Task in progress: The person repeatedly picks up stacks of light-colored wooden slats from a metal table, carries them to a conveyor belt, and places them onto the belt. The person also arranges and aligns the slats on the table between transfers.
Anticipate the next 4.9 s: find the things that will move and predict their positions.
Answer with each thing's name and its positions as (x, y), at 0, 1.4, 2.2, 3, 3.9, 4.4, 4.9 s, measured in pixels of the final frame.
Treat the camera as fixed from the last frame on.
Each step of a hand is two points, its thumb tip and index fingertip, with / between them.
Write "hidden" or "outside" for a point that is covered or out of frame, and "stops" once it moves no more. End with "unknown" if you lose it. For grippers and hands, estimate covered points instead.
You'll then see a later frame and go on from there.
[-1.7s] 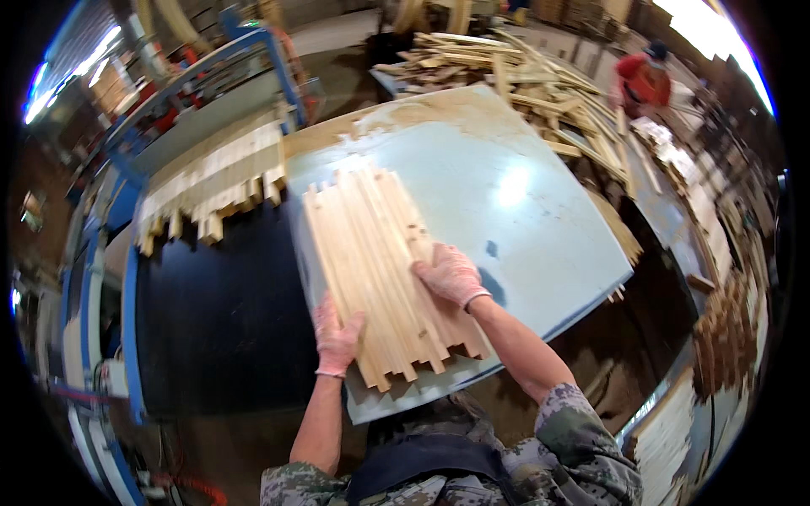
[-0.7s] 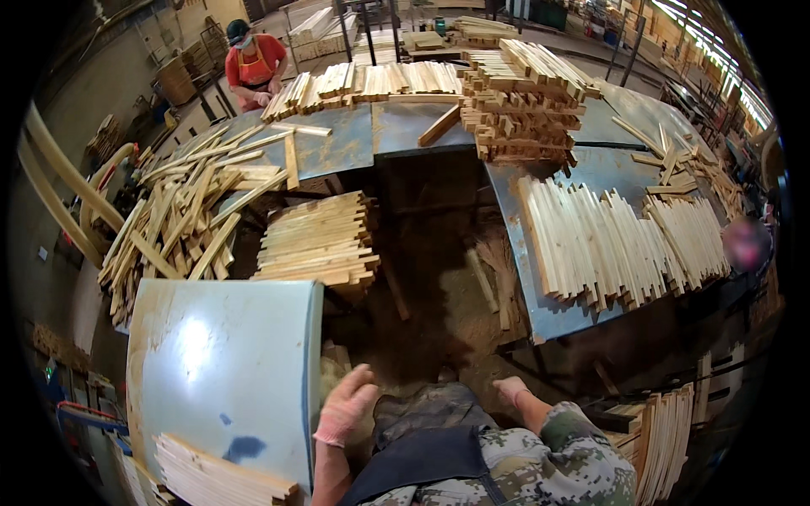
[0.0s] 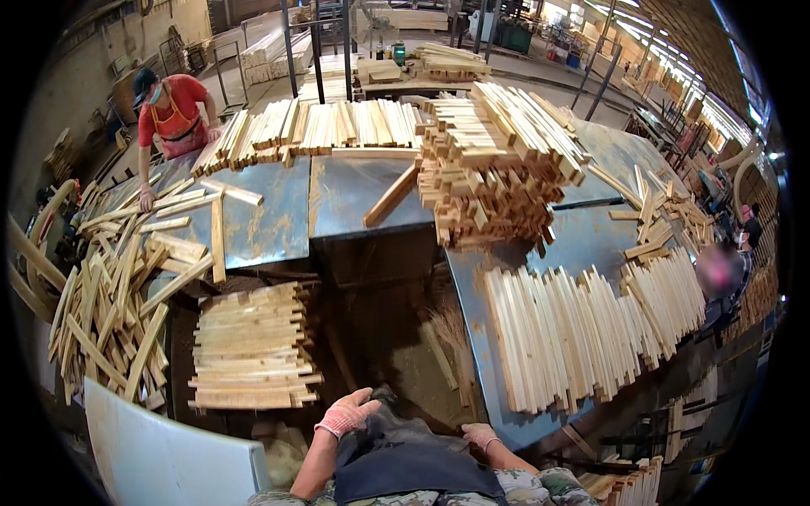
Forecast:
single pale wooden slat: (373, 153) (384, 145) (395, 183) (462, 109) hidden hidden hidden
single brownish wooden slat: (391, 196) (402, 185) (402, 186) (468, 108) hidden hidden hidden
left hand: (379, 403)/(367, 390) (376, 166)/(375, 156) (373, 222)/(375, 239) (344, 215)/(348, 224) (336, 213)/(336, 222) (349, 148)/(332, 145) (348, 150)/(334, 142)
right hand: (461, 428)/(460, 434) (361, 232)/(384, 234) (370, 230)/(388, 233) (491, 140)/(499, 127) (381, 142)/(391, 133) (382, 151)/(400, 150) (369, 152)/(377, 152)

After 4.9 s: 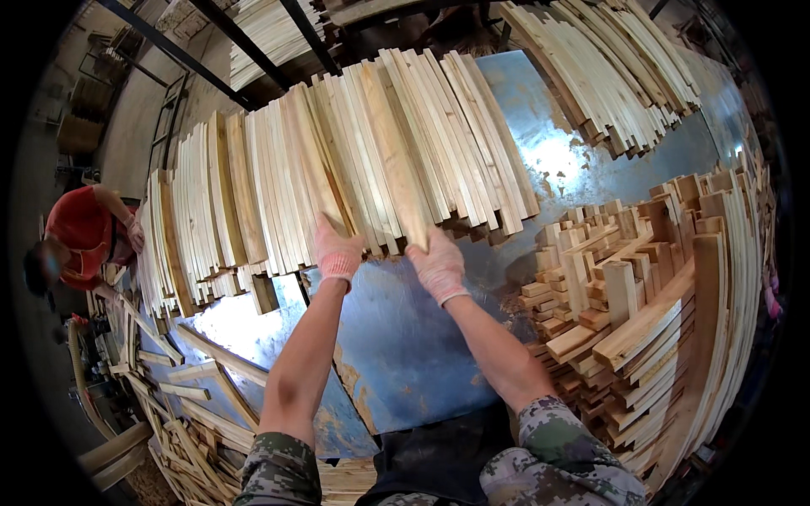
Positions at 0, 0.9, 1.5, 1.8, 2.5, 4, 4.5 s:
single tan wooden slat: (318, 162) (355, 286) (370, 352) (425, 447) (671, 474) hidden hidden
single yellowish wooden slat: (395, 157) (365, 284) (383, 341) (450, 425) (686, 458) hidden hidden
wide bundle of pale slats: (361, 162) (361, 162) (361, 162) (361, 162) (361, 162) (361, 162) (327, 173)
left hand: (363, 237)/(326, 214) (399, 342)/(390, 329) (416, 402)/(406, 379) (468, 480)/(464, 441) (640, 490)/(629, 466) (356, 362)/(346, 351) (305, 271)/(272, 270)
right hand: (413, 247)/(427, 227) (403, 371)/(398, 344) (380, 380)/(391, 343) (446, 472)/(477, 410) (659, 472)/(672, 438) (425, 371)/(441, 335) (439, 231)/(453, 226)

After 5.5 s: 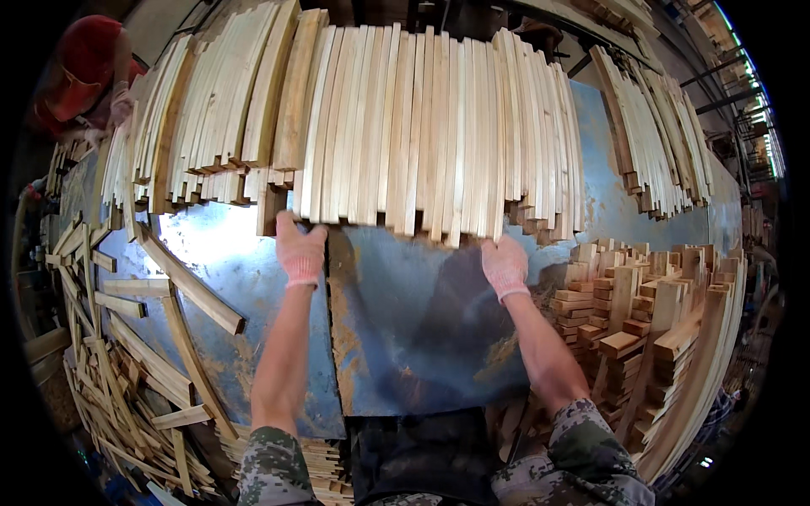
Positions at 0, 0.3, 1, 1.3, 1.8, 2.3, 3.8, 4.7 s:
wide bundle of pale slats: (402, 134) (406, 228) (404, 315) (409, 325) (403, 392) (368, 450) outside outside
left hand: (320, 226)/(296, 215) (324, 337)/(307, 327) (311, 318)/(285, 294) (320, 321)/(293, 293) (335, 383)/(329, 351) (323, 468)/(306, 435) outside outside
right hand: (487, 240)/(497, 249) (485, 339)/(491, 341) (509, 312)/(531, 290) (498, 326)/(516, 300) (486, 388)/(484, 365) (479, 408)/(470, 391) outside outside

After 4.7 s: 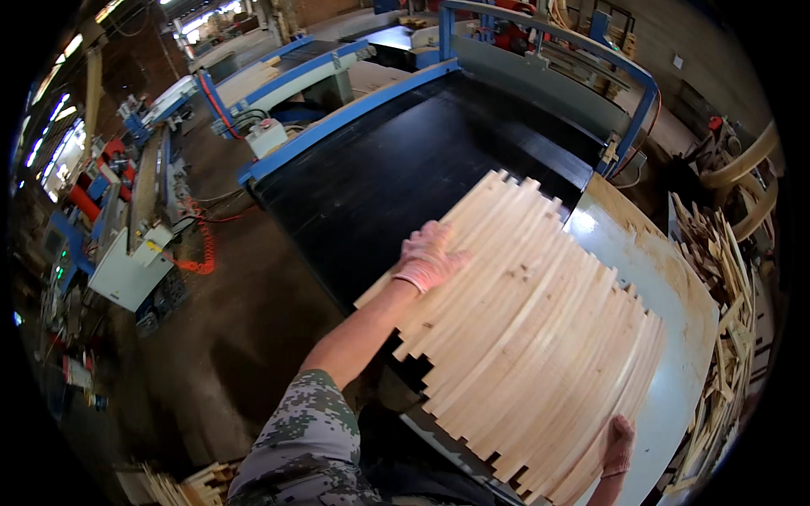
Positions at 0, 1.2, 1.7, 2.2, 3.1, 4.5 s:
narrow bundle of pale slats: (449, 259) (348, 154) hidden hidden hidden hidden
wide bundle of pale slats: (551, 361) (417, 241) (438, 239) hidden hidden hidden
left hand: (467, 258)/(449, 230) (343, 159)/(337, 146) (493, 270)/(513, 265) (474, 467)/(472, 463) outside outside
right hand: (622, 420)/(621, 417) (451, 271)/(481, 282) (417, 429)/(431, 416) outside outside outside

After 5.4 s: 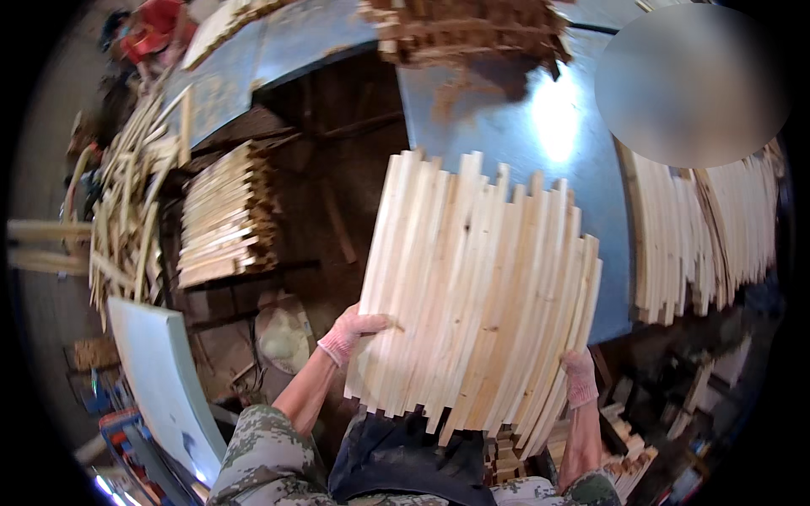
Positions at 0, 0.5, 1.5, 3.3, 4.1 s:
uneven bundle of pale slats: (471, 297) (330, 335) (195, 471) (191, 439) (169, 467)
left hand: (386, 324)/(395, 317) (294, 396)/(297, 357) (216, 493)/(226, 481) outside outside
right hand: (562, 349)/(558, 338) (537, 323)/(523, 283) (184, 402)/(183, 386) (157, 388)/(159, 372) (203, 480)/(182, 468)

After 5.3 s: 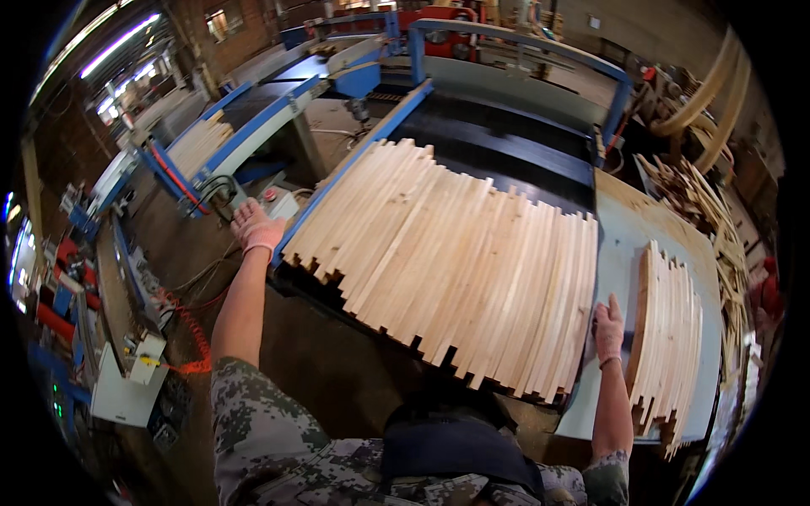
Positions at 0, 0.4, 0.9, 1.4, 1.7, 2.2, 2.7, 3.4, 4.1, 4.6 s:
left hand: (280, 221)/(249, 199) (268, 230)/(252, 208) (329, 328)/(327, 338) (370, 441)/(367, 443) (390, 398)/(385, 405) (391, 423)/(391, 422) (389, 424)/(390, 426) (394, 424)/(395, 426) stops
right hand: (600, 304)/(610, 294) (595, 302)/(607, 293) (589, 302)/(602, 292) (594, 302)/(604, 288) (603, 293)/(613, 279) (605, 287)/(607, 273) (599, 292)/(607, 279) (598, 299)/(609, 285) stops

